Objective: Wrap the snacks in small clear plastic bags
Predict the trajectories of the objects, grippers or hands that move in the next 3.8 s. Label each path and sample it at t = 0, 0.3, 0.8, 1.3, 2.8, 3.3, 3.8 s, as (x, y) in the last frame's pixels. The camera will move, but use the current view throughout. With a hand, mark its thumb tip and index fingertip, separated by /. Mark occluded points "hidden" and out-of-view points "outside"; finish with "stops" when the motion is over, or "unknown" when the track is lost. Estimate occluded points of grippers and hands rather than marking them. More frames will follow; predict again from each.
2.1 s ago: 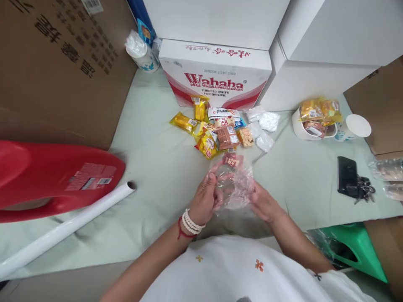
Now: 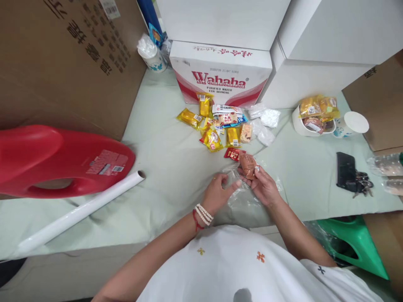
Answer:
clear plastic wrap: (249, 193) (238, 191) (235, 191) (235, 189) (225, 179) (231, 178) (240, 181)
brown snack packet: (247, 165) (251, 164) (235, 176) (230, 180) (225, 179) (228, 177) (238, 180)
left hand: (239, 180)/(228, 181) (216, 173)/(212, 182) (201, 196)/(216, 188) (192, 213)/(205, 197) (201, 172)/(205, 177) (220, 175)/(219, 176) (231, 176)/(230, 166)
right hand: (254, 168)/(250, 163) (258, 168)/(250, 162) (240, 179)/(238, 176) (244, 221)/(239, 206) (239, 188)/(230, 174) (236, 188)/(224, 186) (252, 179)/(252, 174)

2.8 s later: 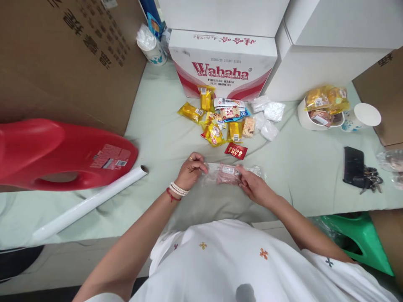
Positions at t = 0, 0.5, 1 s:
clear plastic wrap: (228, 174) (234, 173) (243, 176)
brown snack packet: (227, 174) (231, 172) (241, 175)
left hand: (203, 168)/(208, 172) (223, 170)/(222, 171) (234, 171)/(233, 162)
right hand: (242, 183)/(233, 169) (239, 184)/(227, 181) (256, 174)/(256, 169)

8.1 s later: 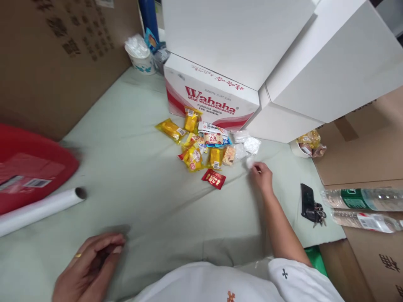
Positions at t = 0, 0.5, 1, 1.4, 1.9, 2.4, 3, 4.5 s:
clear plastic wrap: (251, 162) (224, 193) (219, 185) (227, 215) (232, 220) (224, 204) (226, 219) (237, 201)
left hand: (123, 246)/(126, 240) (219, 202)/(215, 203) (201, 184)/(199, 192) (212, 187)/(208, 199) (207, 188)/(207, 200) (212, 195)/(210, 201) (217, 200)/(213, 204) (221, 210)/(216, 210)
right hand: (251, 166)/(251, 167) (221, 205)/(214, 203) (239, 192)/(236, 194) (253, 231)/(255, 213) (254, 231)/(254, 211) (257, 228)/(256, 214) (243, 216)/(241, 219) (259, 198)/(259, 196)

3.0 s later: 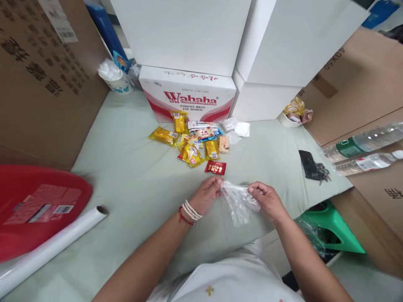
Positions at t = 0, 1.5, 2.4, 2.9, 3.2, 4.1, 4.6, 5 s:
clear plastic wrap: (239, 201) (245, 185) (227, 195) (229, 183) (226, 191) (229, 193) (234, 191) (232, 206)
left hand: (221, 179)/(220, 186) (227, 187)/(224, 190) (215, 176)/(215, 186) (214, 175)/(212, 183) (213, 175)/(213, 184) (198, 183)/(198, 189) (194, 211)/(213, 192) (204, 205)/(204, 201)
right hand: (249, 186)/(249, 191) (255, 163)/(257, 165) (244, 186)/(245, 192) (241, 167)/(243, 167) (247, 175)/(250, 175) (255, 183)/(257, 187) (258, 186)/(258, 189) (258, 168)/(258, 169)

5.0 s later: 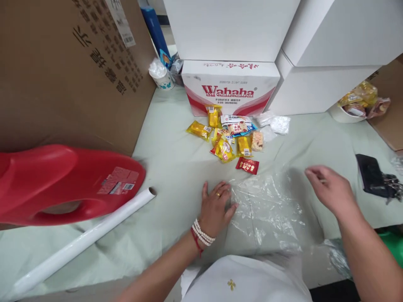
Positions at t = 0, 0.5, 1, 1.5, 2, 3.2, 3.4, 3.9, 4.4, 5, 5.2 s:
clear plastic wrap: (264, 210) (261, 213) (260, 214) (257, 210) (261, 213) (259, 204) (260, 200) (269, 199) (266, 203) (261, 208) (261, 205)
yellow snack packet: (224, 149) (237, 144) (261, 164) (256, 205) (256, 205) (256, 205) (256, 205) (256, 205) (259, 213) stops
small red snack packet: (247, 165) (247, 165) (247, 165) (247, 165) (247, 165) (264, 197) (263, 196) (258, 195) (258, 206) (260, 212) (260, 210)
left hand: (235, 203)/(235, 199) (240, 220)/(233, 190) (237, 225)/(228, 193) (226, 213)/(228, 195) (220, 239)/(233, 222) (225, 216)/(232, 214) (222, 209)/(227, 209) (245, 209)/(249, 211) (237, 192)/(238, 198) (251, 218)/(260, 207) (252, 215)/(258, 206)
right hand: (300, 174)/(299, 174) (243, 157)/(238, 145) (269, 177)/(265, 169) (273, 239)/(267, 216) (281, 209)/(278, 213) (260, 191)/(256, 191) (258, 189)/(256, 189) (255, 191)/(252, 190) (259, 190)/(255, 197) (255, 200)/(257, 204) (256, 183)/(257, 176)

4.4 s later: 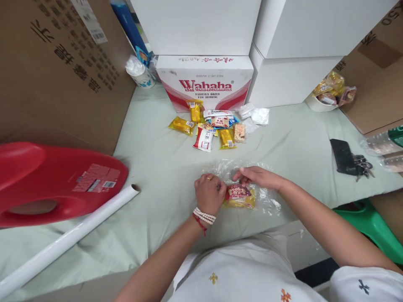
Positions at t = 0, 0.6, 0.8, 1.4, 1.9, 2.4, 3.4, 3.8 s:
clear plastic wrap: (246, 189) (241, 193) (242, 191) (229, 196) (230, 201) (242, 200) (233, 197) (242, 182)
yellow snack packet: (241, 199) (242, 201) (242, 201) (233, 205) (231, 204) (243, 203) (233, 199) (239, 181)
small red snack packet: (239, 192) (240, 197) (241, 196) (233, 200) (231, 197) (241, 199) (232, 194) (248, 180)
left hand: (221, 182)/(221, 187) (231, 203)/(239, 192) (234, 201)/(239, 193) (228, 202)/(231, 199) (216, 192)/(214, 193) (233, 196)/(237, 196) (230, 192)/(224, 183) (248, 203)/(251, 190)
right hand: (236, 176)/(235, 184) (235, 187)/(238, 191) (237, 172)/(239, 166) (238, 208)/(224, 199) (230, 213)/(221, 207) (250, 201)/(247, 191) (244, 194)/(238, 193) (247, 190)/(239, 182)

